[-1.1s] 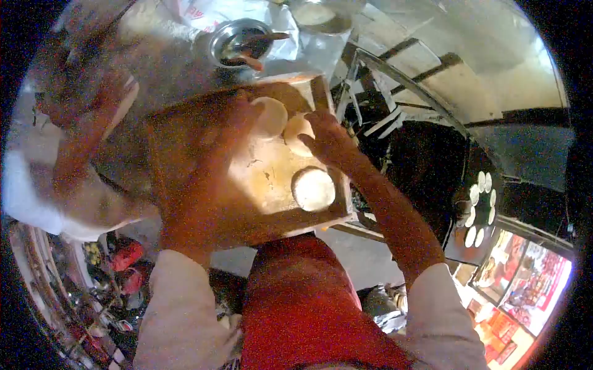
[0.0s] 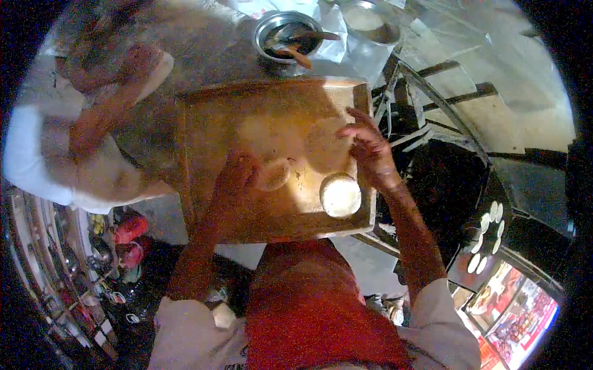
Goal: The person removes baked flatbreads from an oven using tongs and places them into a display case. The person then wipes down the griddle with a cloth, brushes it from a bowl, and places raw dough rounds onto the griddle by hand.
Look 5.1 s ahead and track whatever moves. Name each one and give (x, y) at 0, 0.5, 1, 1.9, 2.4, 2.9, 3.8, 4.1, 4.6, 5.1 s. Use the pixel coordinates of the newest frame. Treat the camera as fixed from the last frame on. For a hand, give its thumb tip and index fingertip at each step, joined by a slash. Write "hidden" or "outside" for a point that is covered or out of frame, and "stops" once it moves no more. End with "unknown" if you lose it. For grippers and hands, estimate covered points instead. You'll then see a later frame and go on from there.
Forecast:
raw dough round: (272, 174) (339, 161) (424, 257) (481, 242) stops
raw dough round: (329, 145) (450, 177) (434, 251) (491, 231) stops
raw dough round: (340, 195) (340, 195) (340, 195) (340, 195) (340, 195) (340, 195) (340, 195) (340, 195) (330, 199) (323, 175)
left hand: (261, 177)/(255, 157) (297, 133)/(352, 138) (451, 243)/(448, 254) (479, 260)/(486, 253) (487, 252)/(497, 244) (486, 250)/(496, 242) (438, 249)/(443, 233) (329, 155)/(321, 150) (326, 186)/(326, 173) (313, 162)/(317, 143)
right hand: (348, 144)/(344, 125) (455, 250)/(474, 176) (459, 273)/(457, 266) (472, 273)/(478, 269) (478, 270)/(482, 270) (495, 251)/(501, 251) (480, 268)/(482, 268) (457, 269)/(461, 263) (384, 264)/(388, 255) (372, 275)/(376, 267)

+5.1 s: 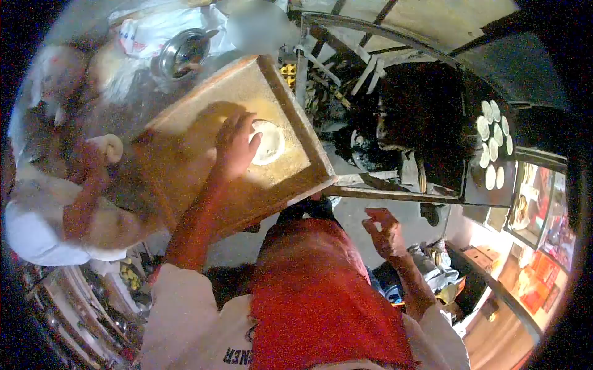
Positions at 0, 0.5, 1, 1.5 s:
raw dough round: (263, 142) (245, 150) (431, 154) (508, 167)
left hand: (258, 137)/(252, 119) (234, 141)/(229, 125) (395, 162)/(400, 157) (484, 187)/(491, 178)
right hand: (367, 223)/(368, 213) (366, 232)/(370, 220) (428, 181)/(404, 175) (510, 174)/(507, 168)

